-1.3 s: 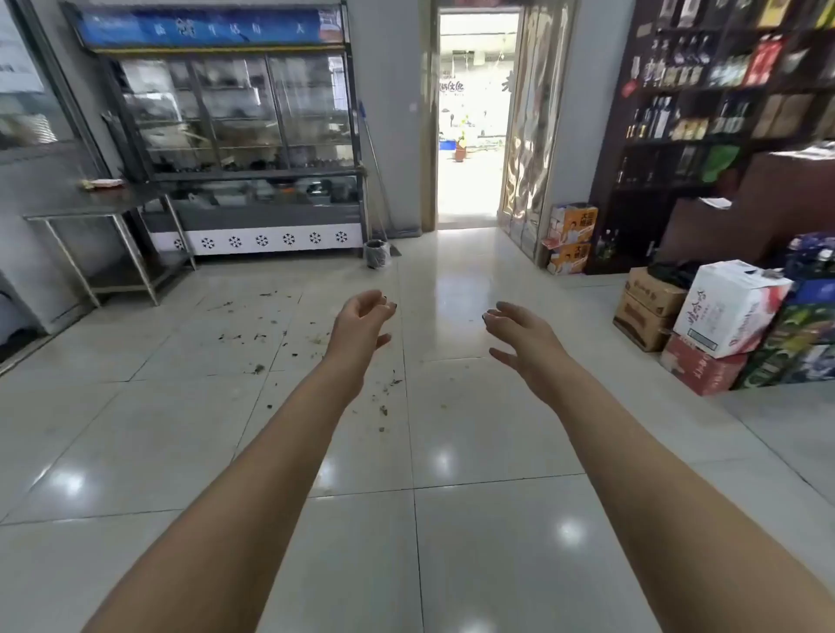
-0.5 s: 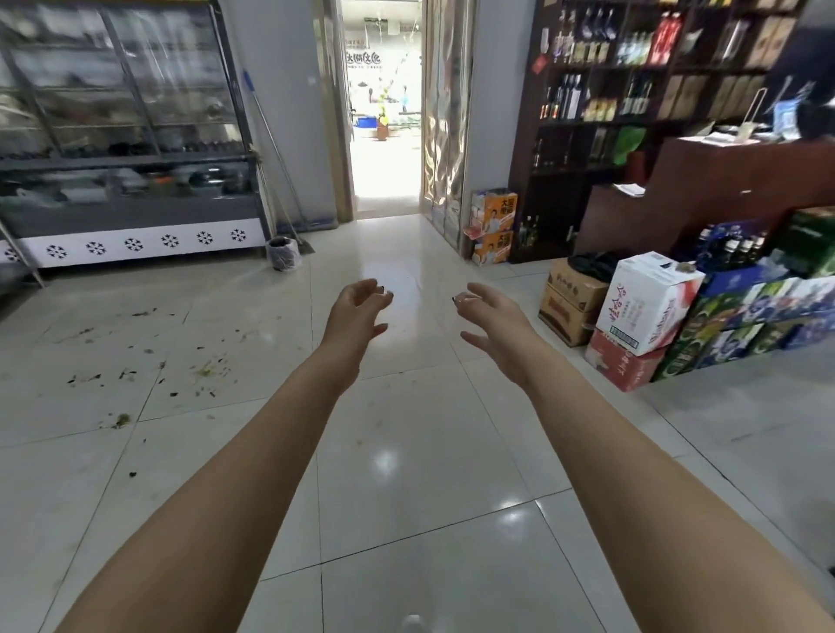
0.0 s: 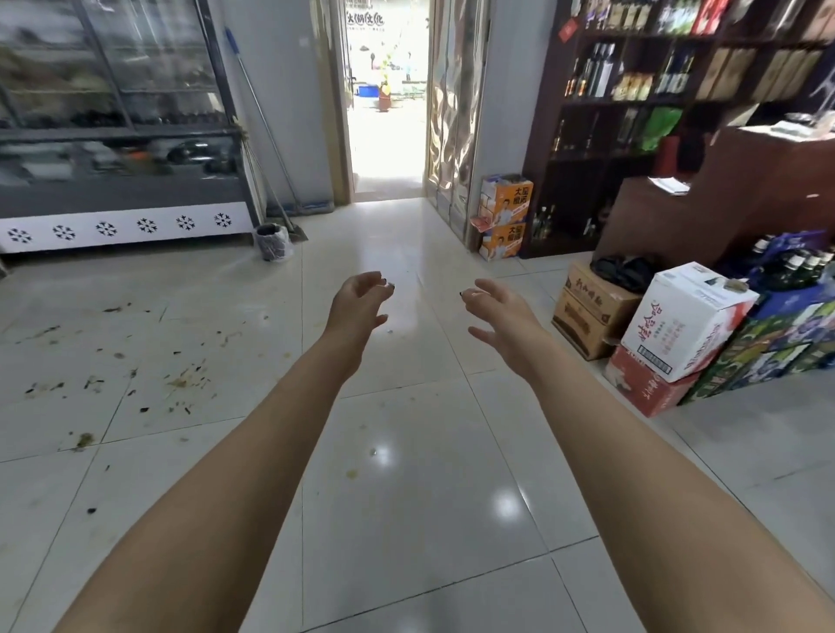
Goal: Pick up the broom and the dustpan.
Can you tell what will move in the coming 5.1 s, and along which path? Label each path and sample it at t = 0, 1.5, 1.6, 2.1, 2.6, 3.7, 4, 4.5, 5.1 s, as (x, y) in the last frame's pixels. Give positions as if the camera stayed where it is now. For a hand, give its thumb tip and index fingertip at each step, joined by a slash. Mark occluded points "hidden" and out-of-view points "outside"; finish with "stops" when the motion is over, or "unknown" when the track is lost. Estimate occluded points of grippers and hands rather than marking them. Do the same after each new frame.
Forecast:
left hand: (385, 285)/(380, 274) (430, 147)/(422, 145) (427, 143)/(420, 141) (420, 136)/(413, 135) (407, 121)/(401, 120) (339, 105)/(337, 104) (327, 101)/(323, 101) (295, 103)/(291, 102) (266, 99)/(261, 100)
right hand: (462, 293)/(474, 280) (455, 149)/(455, 148) (450, 145)/(450, 144) (437, 134)/(434, 134) (419, 117)/(415, 119) (348, 106)/(346, 108) (332, 100)/(329, 102) (302, 102)/(300, 105) (273, 99)/(271, 101)

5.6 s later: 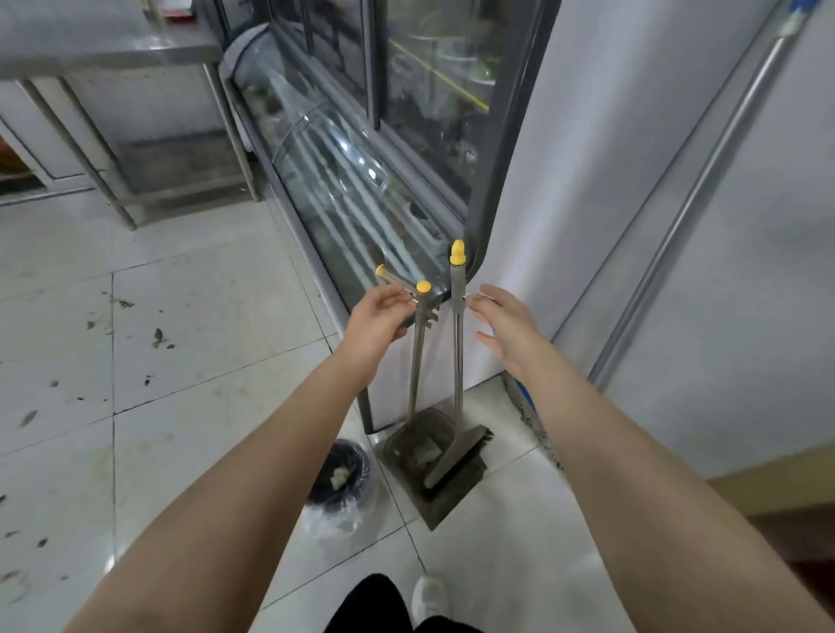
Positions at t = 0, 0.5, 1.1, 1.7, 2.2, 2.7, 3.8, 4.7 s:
long-handled gray dustpan: (421, 457) (421, 457) (421, 457) (421, 457) (421, 457) (417, 370) (492, 439) (489, 587)
left hand: (413, 302)/(406, 289) (416, 272)/(411, 263) (418, 273)/(415, 260) (419, 281)/(417, 268) (414, 289)/(418, 276) (422, 302)/(421, 296) (503, 349)/(476, 363) (486, 441)/(479, 483)
right hand: (467, 300)/(470, 290) (460, 269)/(474, 265) (445, 263)/(453, 252) (453, 263)/(455, 257) (469, 244)/(466, 246) (452, 257)/(450, 255) (549, 288)/(546, 298) (569, 395)/(570, 396)

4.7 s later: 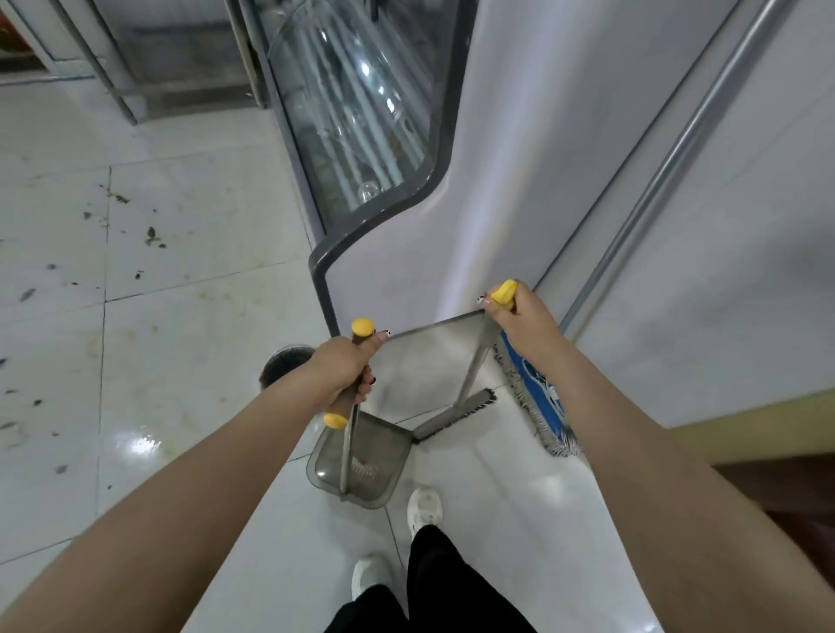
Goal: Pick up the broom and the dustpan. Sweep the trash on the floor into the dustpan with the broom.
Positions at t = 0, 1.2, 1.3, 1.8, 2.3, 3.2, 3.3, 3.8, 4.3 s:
gray broom with yellow tip: (480, 355) (456, 451) (450, 457) (439, 473) (435, 452) (290, 497) (261, 510) (125, 518) outside
long-handled gray dustpan: (357, 457) (376, 578) (373, 574) (362, 577) (374, 631) outside outside outside outside
left hand: (387, 332)/(368, 367) (365, 449)/(363, 493) (362, 452)/(361, 496) (343, 463)/(343, 521) (322, 530)/(326, 576) outside outside outside unknown
right hand: (481, 299)/(486, 303) (497, 472)/(501, 485) (481, 484)/(481, 492) (451, 512)/(459, 513) (451, 518)/(461, 522) outside outside outside outside

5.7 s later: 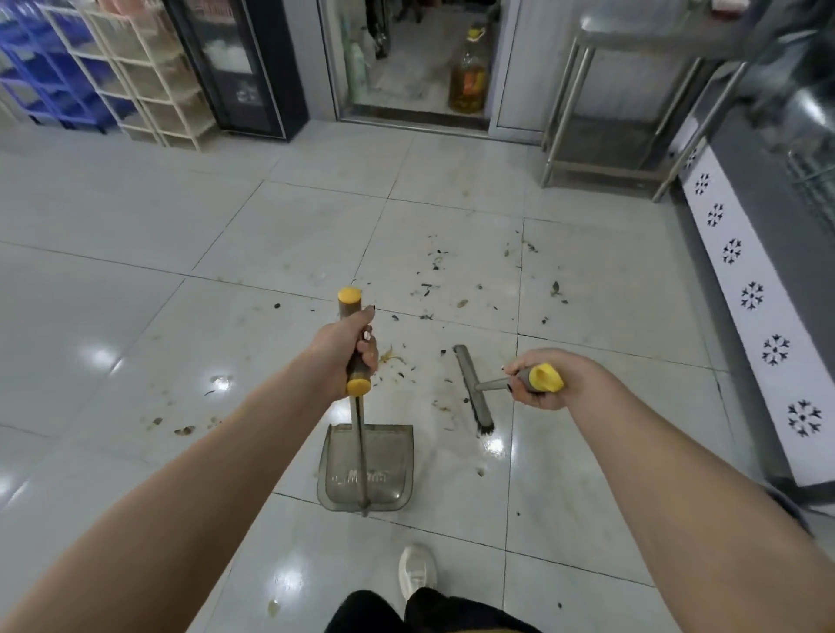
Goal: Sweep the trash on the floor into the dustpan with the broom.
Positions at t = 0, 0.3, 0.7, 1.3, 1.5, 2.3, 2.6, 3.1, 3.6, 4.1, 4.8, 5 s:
gray broom with yellow tip: (498, 384) (506, 321) (509, 250) (534, 188) (550, 164) (560, 105) (555, 106) (549, 137) (551, 140) (567, 143) (566, 138) (568, 144)
long-handled gray dustpan: (365, 463) (385, 363) (407, 252) (448, 169) (473, 152) (512, 82) (517, 76) (523, 80) stops
left hand: (376, 313)/(366, 331) (409, 234)/(398, 246) (439, 169)/(429, 175) (480, 109)/(471, 112) (494, 93)/(487, 95) (522, 49)/(517, 49) (515, 52)/(513, 52) (526, 64)/(525, 68) (532, 68)/(530, 71) (532, 66)/(529, 67) (539, 60)/(534, 61) (541, 62)/(536, 62)
right hand: (505, 377)/(511, 379) (516, 312)/(521, 315) (516, 243)/(518, 250) (540, 184)/(542, 187) (556, 161)/(557, 160) (562, 105)/(563, 105) (556, 110)/(561, 113) (548, 146)/(554, 149) (552, 147)/(557, 148) (566, 148)/(569, 156) (566, 143)/(571, 147) (566, 149)/(568, 156)

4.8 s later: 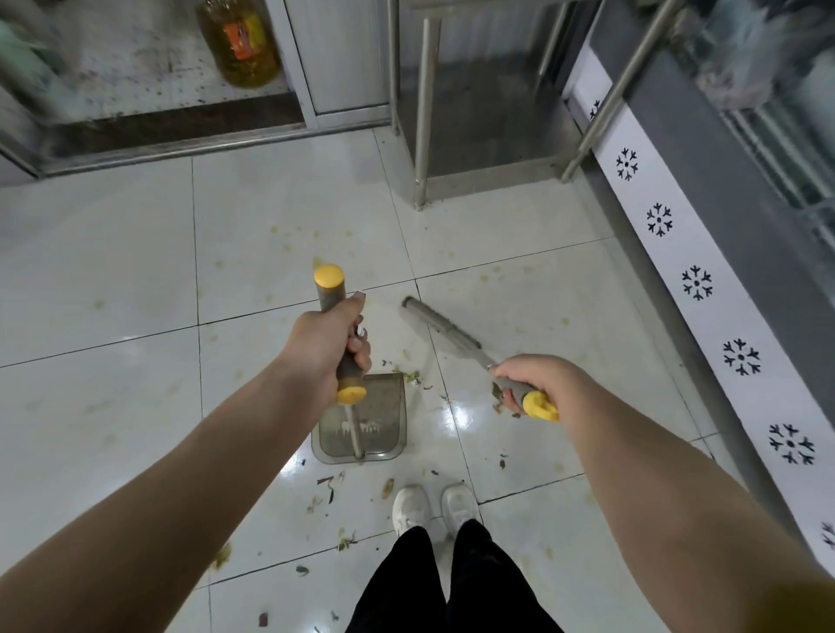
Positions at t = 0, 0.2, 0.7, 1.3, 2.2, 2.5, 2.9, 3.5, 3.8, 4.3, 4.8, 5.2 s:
gray broom with yellow tip: (480, 358) (484, 349) (458, 396) (514, 425) (563, 484) (541, 563) (547, 579) (543, 609) (518, 617) (534, 614) (478, 620) outside
long-handled gray dustpan: (359, 418) (363, 413) (370, 428) (389, 449) (445, 586) outside outside outside outside outside outside outside
leaf and food scraps: (415, 378) (415, 378) (418, 388) (410, 391) (410, 391) (410, 391) outside outside outside outside outside outside
left hand: (366, 293)/(355, 322) (373, 293)/(362, 321) (395, 297)/(382, 323) (425, 322)/(411, 344) (459, 423)/(443, 454) (471, 543)/(460, 596) outside outside outside outside outside outside
right hand: (486, 377)/(499, 388) (486, 372)/(493, 381) (471, 412)/(484, 428) (518, 453)/(523, 462) (563, 507)/(566, 513) (548, 585)/(549, 594) (569, 589)/(585, 621) outside (539, 623)/outside outside (505, 630)/outside outside

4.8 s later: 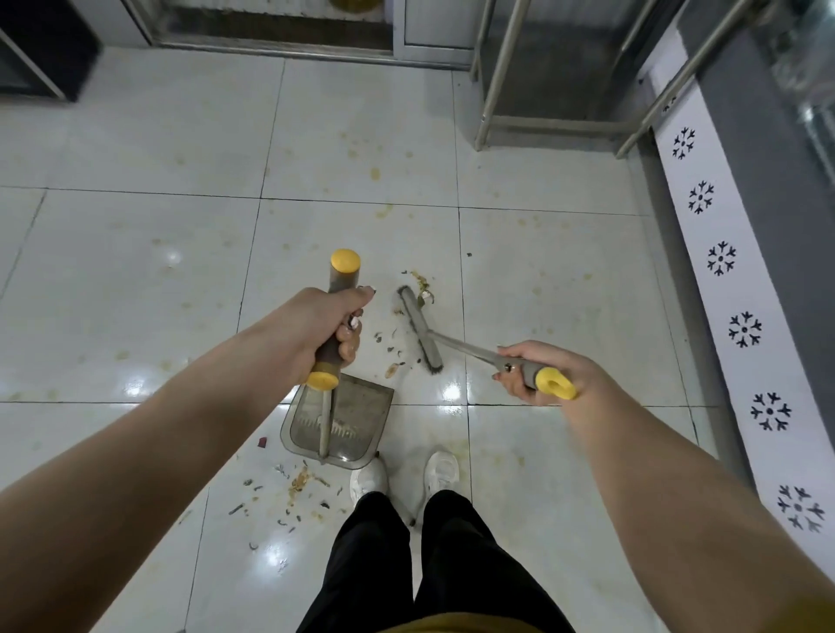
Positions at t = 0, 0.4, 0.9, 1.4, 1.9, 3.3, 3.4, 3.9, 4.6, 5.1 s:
gray broom with yellow tip: (472, 351) (467, 367) (411, 342) (438, 250) (401, 266) (407, 225) (429, 217) (420, 260) (410, 311) (394, 414)
long-handled gray dustpan: (337, 419) (303, 416) (263, 405) (300, 310) (315, 271) (297, 245) (304, 241) (329, 263) (241, 393) (251, 531)
leaf and food scraps: (407, 326) (379, 322) (352, 294) (356, 232) (365, 267) (357, 329) (357, 329) (357, 329) (357, 329) (322, 375)
left hand: (376, 291)/(352, 313) (335, 286)/(311, 311) (290, 261)/(265, 283) (303, 201)/(282, 220) (311, 173)/(293, 188) (305, 156)/(283, 168) (308, 155)/(286, 168) (332, 178)/(310, 188) (252, 264)/(224, 283) (258, 377)/(228, 407)
right hand: (493, 357)/(497, 372) (469, 383)/(478, 387) (434, 341)/(443, 364) (441, 263)/(448, 272) (407, 281)/(415, 284) (422, 238)/(431, 243) (443, 234)/(450, 236) (421, 284)/(430, 285) (418, 323)/(419, 332) (402, 415)/(408, 422)

